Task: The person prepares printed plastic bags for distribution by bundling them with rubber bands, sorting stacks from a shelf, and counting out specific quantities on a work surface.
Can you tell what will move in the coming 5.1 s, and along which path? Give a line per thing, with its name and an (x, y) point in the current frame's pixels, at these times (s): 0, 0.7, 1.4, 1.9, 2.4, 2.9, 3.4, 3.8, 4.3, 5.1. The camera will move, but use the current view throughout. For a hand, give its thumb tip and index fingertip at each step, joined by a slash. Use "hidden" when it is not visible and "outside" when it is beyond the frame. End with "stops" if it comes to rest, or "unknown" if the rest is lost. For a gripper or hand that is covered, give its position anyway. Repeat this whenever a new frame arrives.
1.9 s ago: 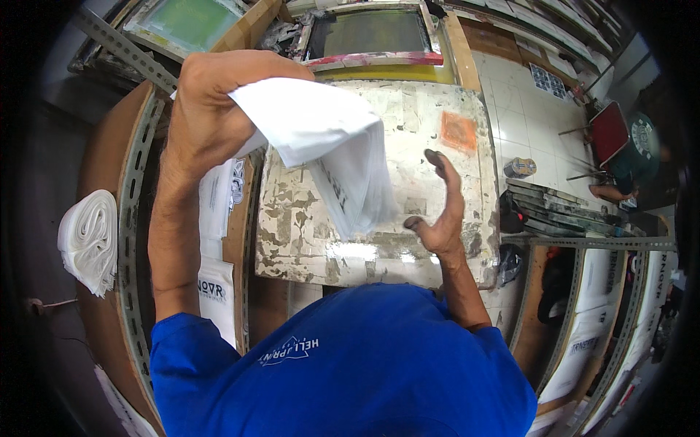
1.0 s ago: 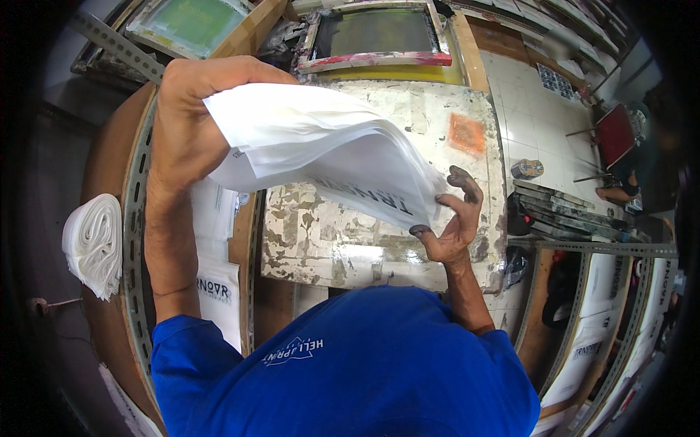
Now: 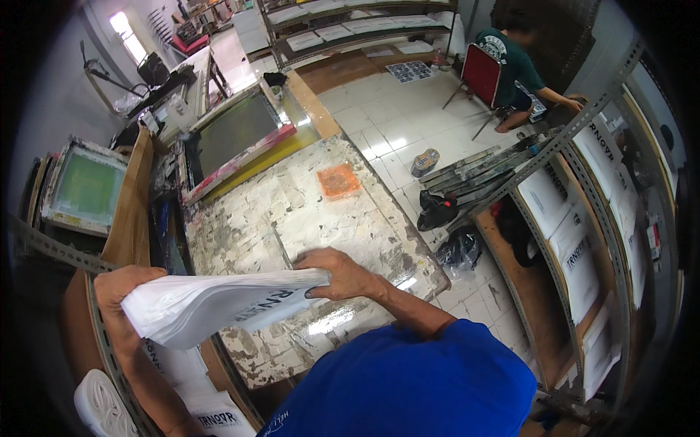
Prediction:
stack of white printed plastic bags: (219, 306) (291, 271) (310, 290) (309, 294) (305, 295) (284, 274) (286, 270) (285, 270) (287, 278) (283, 294)
left hand: (165, 295)/(160, 275) (257, 317)/(261, 315) (265, 328)/(265, 323) (275, 325)/(269, 321) (270, 319)/(265, 315) (254, 317)/(247, 314) (253, 312)/(246, 310) (251, 313)/(243, 310) (252, 315)/(244, 313) (236, 317)/(233, 310)
right hand: (309, 292)/(299, 266) (372, 256)/(358, 249) (336, 250)/(353, 232) (332, 265)/(344, 245) (331, 267)/(335, 245) (340, 272)/(345, 232) (347, 265)/(335, 231) (341, 257)/(341, 238) (350, 275)/(342, 213) (323, 289)/(301, 221)

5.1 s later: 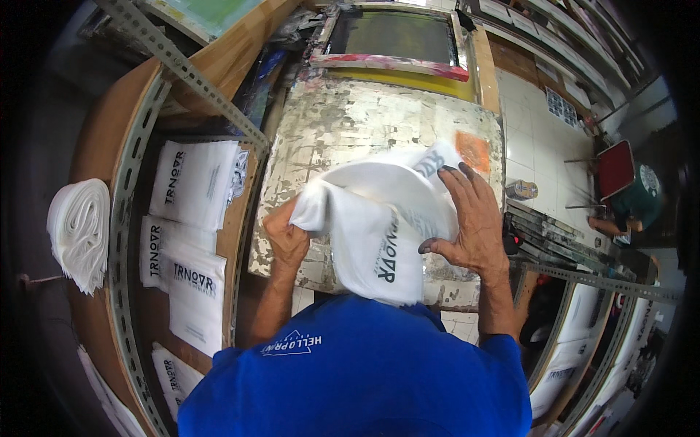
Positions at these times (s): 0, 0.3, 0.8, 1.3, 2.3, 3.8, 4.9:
stack of white printed plastic bags: (377, 219) (384, 222) (367, 115) (351, 184) (387, 161) (374, 161) (374, 161)
stack of white printed plastic bags: (107, 393) (107, 393) (107, 393) (107, 393) (107, 393) (107, 393) (121, 399)
left hand: (309, 206)/(309, 197) (325, 166)/(340, 150) (312, 32)/(309, 21) (315, 158)/(311, 153) (329, 161)/(324, 160) (357, 241)/(353, 209) outside
right hand: (422, 245)/(452, 171) (487, 191)/(465, 138) (481, 169)/(438, 148) (407, 196)/(408, 183) (443, 173)/(453, 159) (418, 161)/(439, 139) (102, 388)/(83, 382)

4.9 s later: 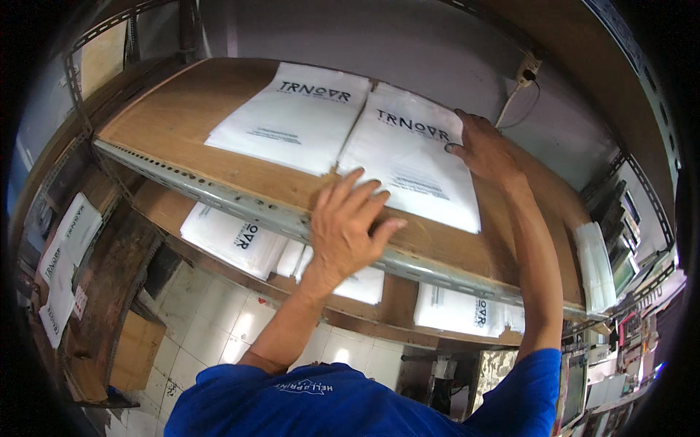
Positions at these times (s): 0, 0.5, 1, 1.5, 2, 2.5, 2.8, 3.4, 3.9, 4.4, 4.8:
stack of white printed plastic bags: (413, 158) (414, 160) (406, 156) (417, 155) (430, 139) (513, 343) (500, 418) (490, 415) (480, 416) (478, 418) (522, 415)
left hand: (400, 222)/(384, 196) (410, 233)/(390, 202) (410, 229)/(382, 200) (410, 226)/(382, 197) (412, 242)/(396, 206) (436, 317)/(475, 331) (469, 333)/(484, 342) (487, 387)/(491, 381) (488, 387)/(488, 382) (488, 392)/(490, 387) (517, 389)/(518, 379)
right hand: (453, 148)/(463, 112) (416, 112)/(426, 100) (412, 116)/(418, 108) (433, 120)/(430, 105) (487, 108)/(492, 76) (614, 333)/(629, 313) (582, 414)/(589, 407) outside outside outside outside

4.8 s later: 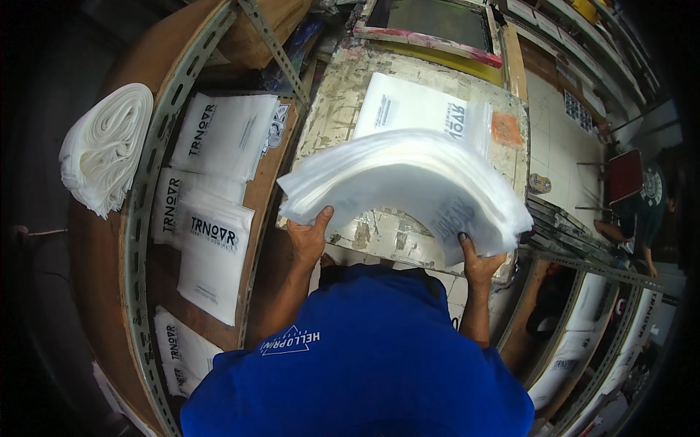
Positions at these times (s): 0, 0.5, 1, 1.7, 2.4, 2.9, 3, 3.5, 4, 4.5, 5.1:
stack of white printed plastic bags: (405, 175) (405, 175) (404, 182) (415, 165) (423, 118) (422, 124) stops
left hand: (330, 205)/(320, 191) (336, 188)/(329, 182) (342, 192)/(334, 187) (345, 160)/(340, 159) (380, 105)/(364, 104) (371, 113)/(353, 97) (374, 116)/(363, 90) (375, 143)/(377, 117) stops
right hand: (461, 236)/(487, 222) (458, 225)/(474, 214) (456, 227)/(470, 216) (469, 192)/(480, 178) (474, 128)/(475, 120) (471, 130)/(477, 125) (470, 130)/(476, 125) (465, 107)/(489, 93) (423, 99)/(423, 91) (439, 122)/(445, 110) (441, 137)/(445, 128)

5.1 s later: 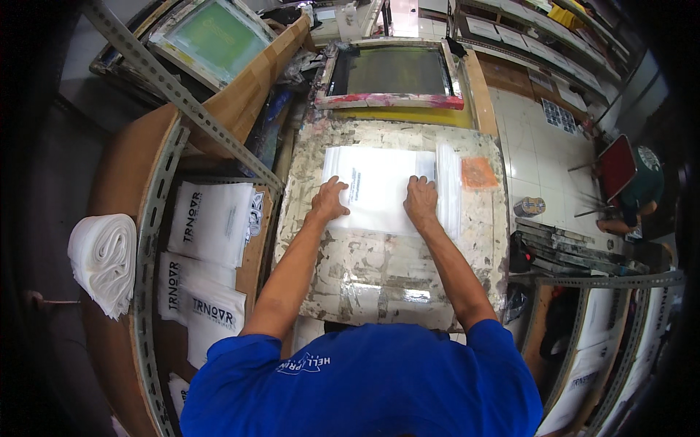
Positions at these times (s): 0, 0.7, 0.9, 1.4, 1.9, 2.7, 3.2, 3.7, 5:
stack of white printed plastic bags: (389, 190) (389, 191) (387, 191) (387, 189) (384, 191) (376, 198) stops
left hand: (347, 214)/(345, 187) (345, 215)/(344, 188) (344, 212)/(343, 185) (412, 231)/(412, 204) (410, 235)/(410, 210) (324, 348)/(308, 330) outside outside outside
right hand: (412, 197)/(415, 188) (427, 189)/(428, 187) (435, 194)/(437, 189) (434, 194)/(435, 191) (436, 193)/(437, 184) (390, 201)/(396, 179) (184, 430)/(159, 420) unknown

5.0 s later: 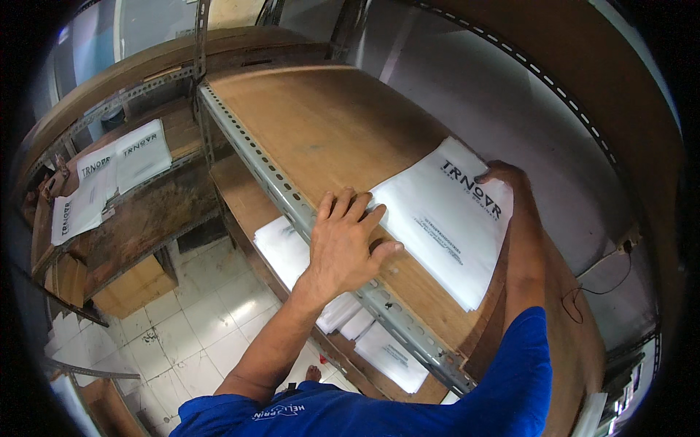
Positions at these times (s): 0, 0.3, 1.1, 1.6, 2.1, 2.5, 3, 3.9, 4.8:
stack of white printed plastic bags: (448, 219) (450, 219) (499, 203) outside outside outside outside outside outside
left hand: (399, 245)/(379, 208) (398, 243)/(374, 203) (403, 335)/(415, 307) (402, 398)/(450, 406) outside outside outside outside outside
right hand: (480, 181)/(485, 170) (482, 186)/(486, 169) (576, 207)/(588, 168) unknown

